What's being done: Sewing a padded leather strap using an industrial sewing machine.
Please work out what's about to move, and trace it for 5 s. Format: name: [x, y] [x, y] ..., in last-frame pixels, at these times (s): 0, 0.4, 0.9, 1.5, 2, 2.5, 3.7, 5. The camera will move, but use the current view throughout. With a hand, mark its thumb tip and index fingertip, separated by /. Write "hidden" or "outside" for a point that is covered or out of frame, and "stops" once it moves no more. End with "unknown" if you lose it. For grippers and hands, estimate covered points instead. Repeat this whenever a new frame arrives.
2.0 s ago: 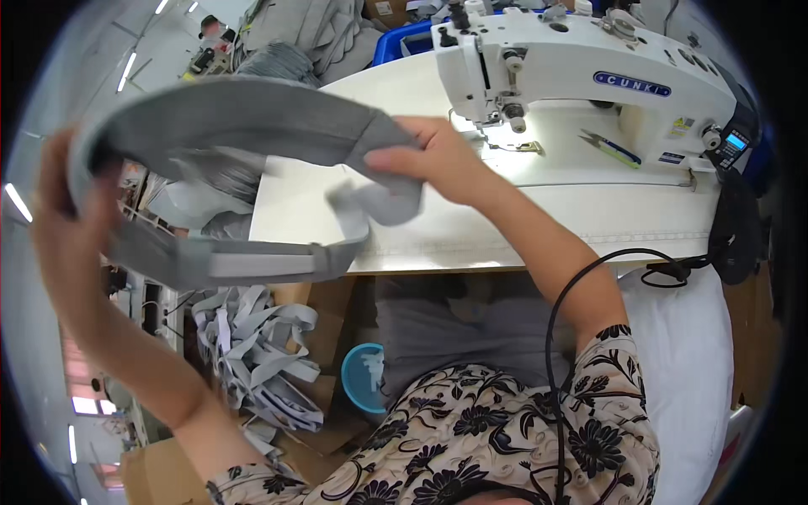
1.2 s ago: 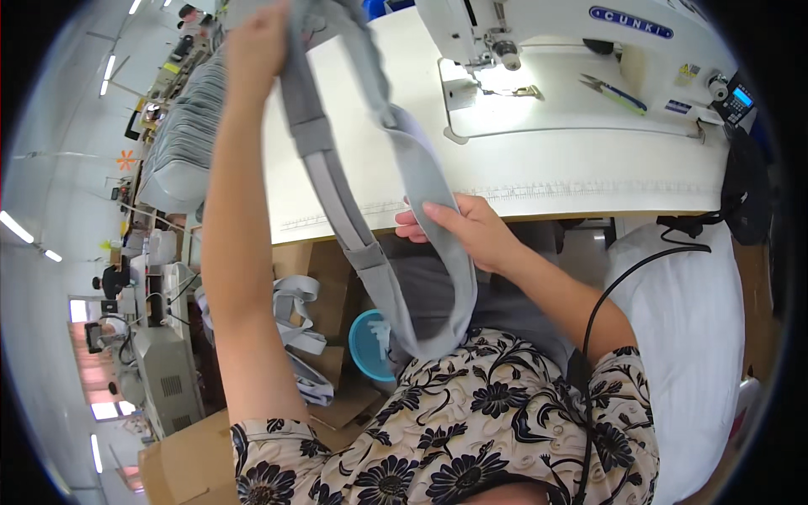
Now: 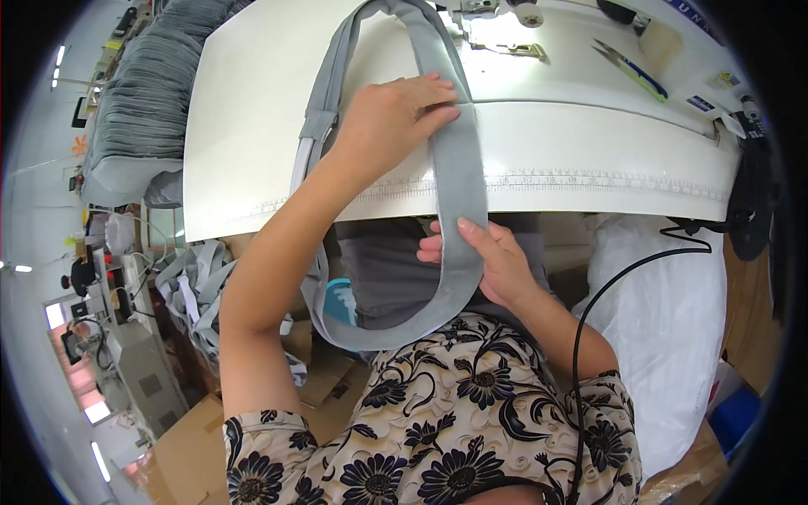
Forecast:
gray leather strap loop: [460, 170] [477, 154] [473, 162] [262, 168] [266, 119] [444, 160] [449, 148] [446, 151]
left hand: [450, 114]/[451, 97] [453, 93]/[458, 87] [447, 109]/[477, 98] [330, 122]/[333, 73] [68, 177]/[76, 159] outside [375, 47]/[392, 32] [402, 4]/outside
right hand: [465, 219]/[432, 226] [502, 215]/[467, 229] [479, 246]/[482, 231] [387, 81]/[352, 28] [391, 157]/[395, 167] [445, 229]/[418, 235] [467, 197]/[466, 154] [507, 140]/[511, 104]

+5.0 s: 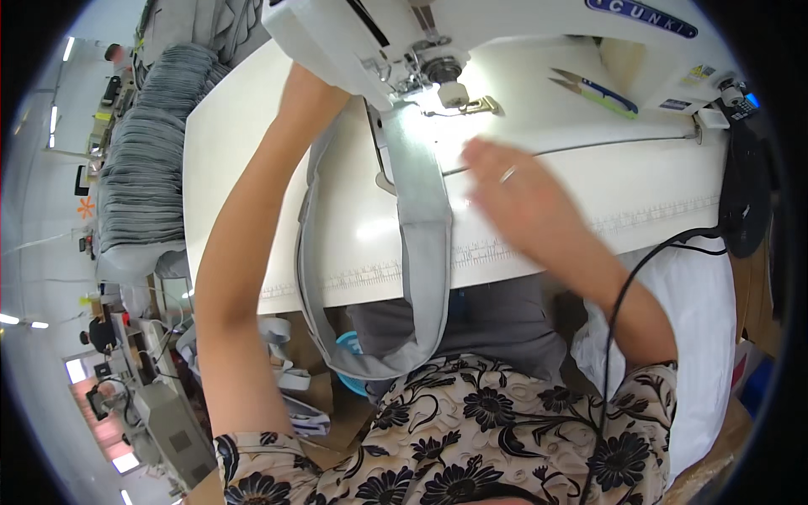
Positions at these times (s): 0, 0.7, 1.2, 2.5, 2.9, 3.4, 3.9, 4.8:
gray leather strap loop: [424, 208] [433, 251] [445, 262] [437, 238] [437, 243] [426, 230] [424, 220] [436, 193]
left hand: [355, 65]/[359, 56] [434, 224]/[436, 200] [443, 221]/[446, 200] [435, 183]/[432, 158] [434, 184]/[437, 164] [424, 157]/[428, 136] [416, 133]/[416, 124] [417, 125]/[403, 115]
right hand: [474, 198]/[473, 159] [597, 92]/[583, 69] [483, 195]/[462, 185] [474, 159]/[461, 151] [479, 178]/[459, 172] [471, 162]/[464, 155] [460, 143]/[450, 132] [453, 140]/[430, 124]

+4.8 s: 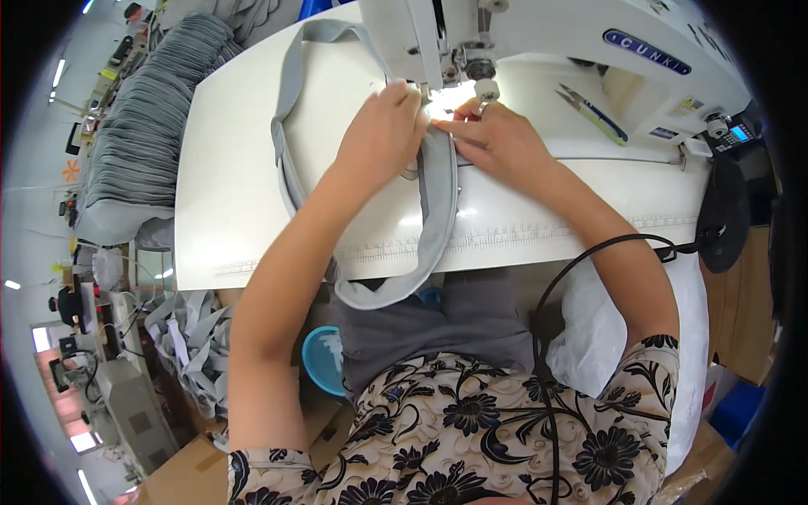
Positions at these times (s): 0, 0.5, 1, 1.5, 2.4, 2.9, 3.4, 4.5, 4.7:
gray leather strap loop: [438, 189] [318, 195] [137, 272] [375, 207] [432, 233] [442, 245] [443, 220] [436, 216] [435, 210]
left hand: [431, 124]/[418, 114] [274, 312]/[257, 237] unknown
right hand: [461, 143]/[442, 126] [400, 139]/[382, 122] [322, 266]/[269, 218] [368, 272]/[352, 265] [456, 289]/[461, 280] [477, 217]/[460, 200] [476, 161]/[468, 148] [471, 150]/[469, 145] [472, 151]/[469, 145]

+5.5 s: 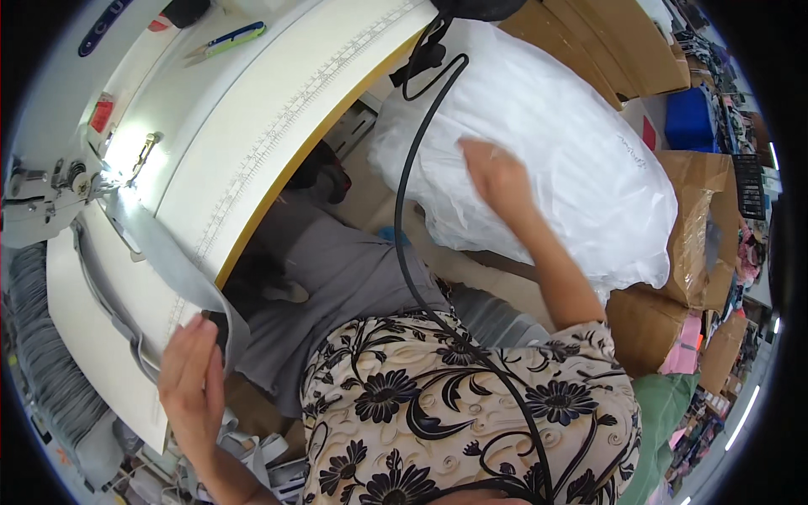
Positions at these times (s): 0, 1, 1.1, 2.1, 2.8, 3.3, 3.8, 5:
gray leather strap loop: [170, 259] [183, 265] [183, 265] [185, 262] [202, 260] [208, 272] [211, 267] [211, 245]
white foam padding strip: hidden [344, 271] [346, 272] [256, 217] [242, 242] [245, 268] [262, 277] [288, 286]
left hand: [209, 356]/[212, 331] [277, 310]/[270, 303] [321, 301]/[315, 300] [141, 244]/[139, 261] [159, 250]/[162, 259] [284, 347]/[271, 356] [291, 347]/[284, 365] [259, 310]/[254, 314]
right hand: [465, 166]/[459, 151] [390, 228]/[388, 215] [386, 231]/[383, 217] [201, 194]/[186, 164] [167, 230]/[167, 214] [181, 251]/[175, 226] [210, 268]/[203, 242] [244, 278]/[237, 261]

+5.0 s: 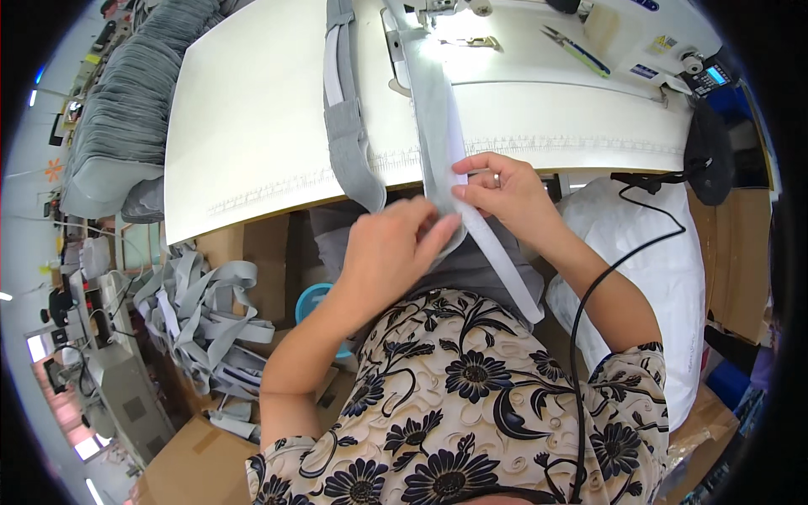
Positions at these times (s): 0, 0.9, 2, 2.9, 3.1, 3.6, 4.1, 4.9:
gray leather strap loop: [437, 145] [426, 135] [421, 155] [420, 162] [420, 165] [420, 165] [414, 170] [430, 159]
white foam padding strip: [480, 230] [467, 251] [473, 267] [480, 275] [480, 277] [476, 259] [466, 220] [482, 183]
left hand: [450, 224]/[431, 222] [445, 211]/[444, 201] [406, 137]/[385, 138] [416, 73]/[384, 64] [427, 101]/[376, 61] [432, 107]/[384, 76] [426, 93]/[393, 54] [427, 320]/[428, 307]
right hand: [458, 192]/[455, 176] [452, 176]/[448, 162] [464, 205]/[447, 179] [472, 223]/[457, 190] [472, 223]/[457, 190] [470, 205]/[456, 174] [455, 154]/[441, 132] [464, 245]/[483, 253]

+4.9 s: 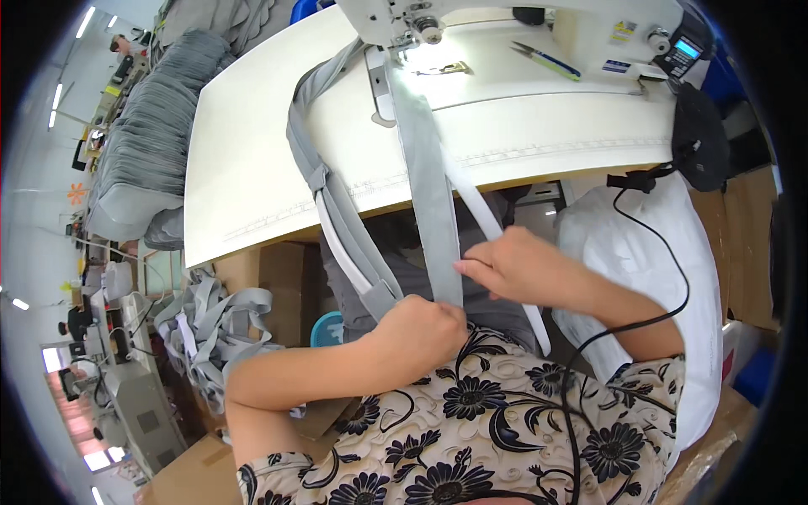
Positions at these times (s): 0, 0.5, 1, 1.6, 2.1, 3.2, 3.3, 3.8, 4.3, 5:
gray leather strap loop: [431, 189] [419, 192] [415, 187] [414, 186] [405, 171] [421, 181] [422, 183] [432, 182] [415, 184] [423, 195]
white foam padding strip: [477, 208] [490, 240] [490, 240] [490, 240] [490, 240] [451, 263] [451, 270] [469, 302] [436, 306] [451, 337]
left hand: [429, 340]/[430, 328] [437, 316]/[418, 311] [432, 320]/[414, 308] [431, 304]/[412, 301] [406, 231]/[399, 241] [437, 276]/[422, 259] [442, 274]/[430, 261] [452, 292]/[455, 278] [425, 244]/[415, 246] [419, 113]/[385, 101]
right hand: [461, 268]/[482, 275] [438, 243]/[415, 251] [435, 246]/[410, 253] [430, 247]/[409, 249] [426, 249]/[410, 250] [457, 253]/[452, 252] [453, 259]/[449, 256] [452, 242]/[453, 214] [458, 252]/[443, 235] [472, 289]/[456, 268]

